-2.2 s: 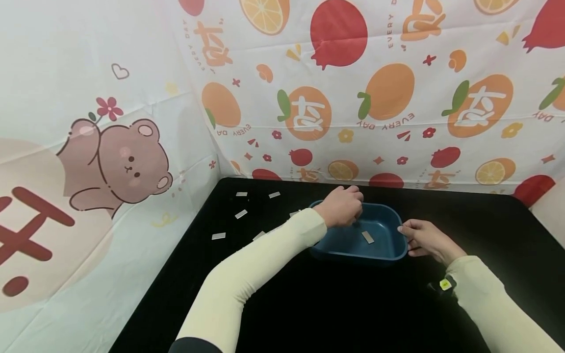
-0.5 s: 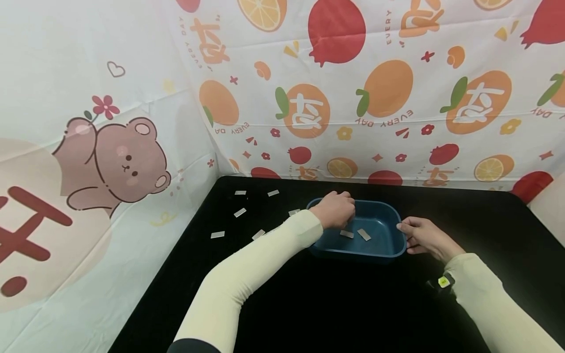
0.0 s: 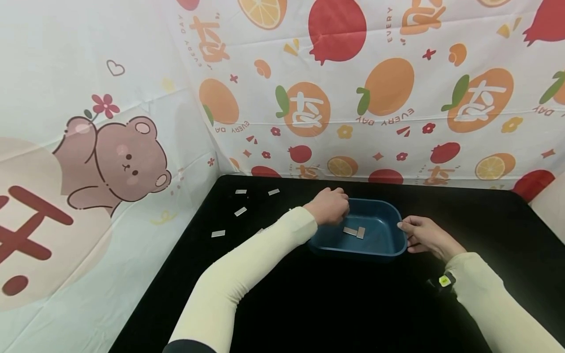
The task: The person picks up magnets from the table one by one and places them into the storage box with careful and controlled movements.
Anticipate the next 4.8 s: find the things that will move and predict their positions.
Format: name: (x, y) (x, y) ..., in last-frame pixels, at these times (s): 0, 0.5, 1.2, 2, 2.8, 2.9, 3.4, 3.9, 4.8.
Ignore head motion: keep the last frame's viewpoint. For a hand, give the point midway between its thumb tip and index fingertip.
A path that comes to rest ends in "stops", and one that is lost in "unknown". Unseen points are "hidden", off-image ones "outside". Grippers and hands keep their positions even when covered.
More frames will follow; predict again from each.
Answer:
left hand: (329, 219) (323, 216) (307, 203) (258, 192) (222, 196) stops

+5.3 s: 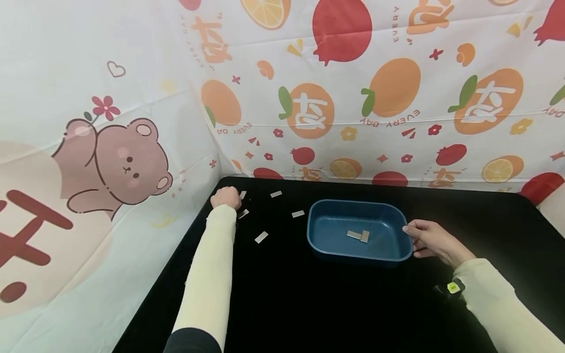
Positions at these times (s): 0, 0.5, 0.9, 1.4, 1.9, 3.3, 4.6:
small silver rectangular magnet: (243, 195) (244, 194) (244, 195) (246, 196) (244, 196) (261, 186) (286, 194)
left hand: (221, 199) (223, 197) (223, 200) (223, 202) (222, 202) (242, 188) (266, 195)

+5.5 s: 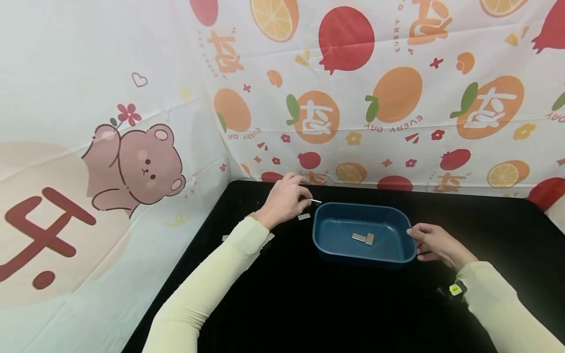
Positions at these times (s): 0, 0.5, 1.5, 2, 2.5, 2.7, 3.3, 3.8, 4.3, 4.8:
small silver rectangular magnet: (315, 201) (326, 205) (339, 206) (344, 209) (345, 210) (346, 211) hidden hidden (351, 225) (362, 239)
left hand: (297, 201) (307, 204) (321, 205) (326, 208) (327, 209) (329, 209) (336, 214) (337, 218) (334, 222) (333, 222)

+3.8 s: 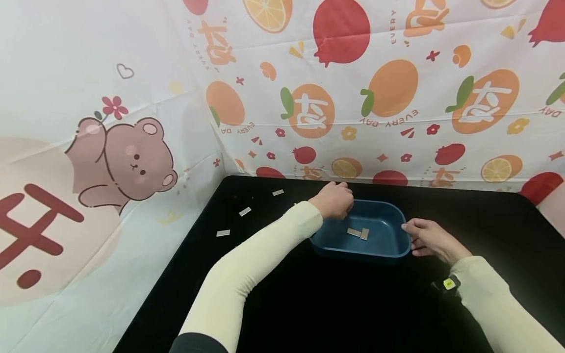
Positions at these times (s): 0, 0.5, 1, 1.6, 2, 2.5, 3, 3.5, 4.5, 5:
small silver rectangular magnet: hidden (346, 220) (357, 235) stops
left hand: (332, 214) (329, 218) (328, 218) (317, 214) (312, 211) (295, 207) (269, 202) (240, 198) (214, 218) (208, 228)

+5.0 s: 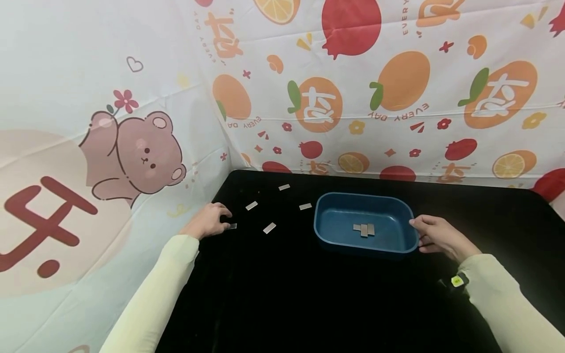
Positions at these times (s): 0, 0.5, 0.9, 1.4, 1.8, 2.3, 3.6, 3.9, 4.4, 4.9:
small silver rectangular magnet: (231, 227) (231, 227) (229, 225) (230, 222) (240, 214) (256, 208) (303, 200) (310, 199) (325, 199) (338, 195)
left hand: (215, 222) (211, 227) (210, 228) (211, 227) (222, 218) (237, 211) (284, 202) (292, 200) (307, 200) (321, 195)

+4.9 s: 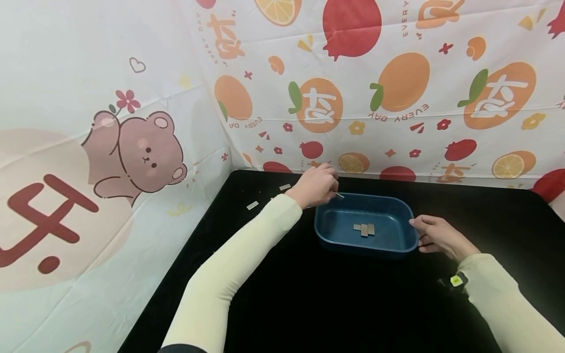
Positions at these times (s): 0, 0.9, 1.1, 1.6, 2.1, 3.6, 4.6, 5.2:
small silver rectangular magnet: (339, 195) (356, 201) (358, 203) hidden hidden (351, 226) stops
left hand: (321, 195) (338, 199) (341, 201) (345, 207) (344, 212) (334, 207) (300, 186) (250, 191)

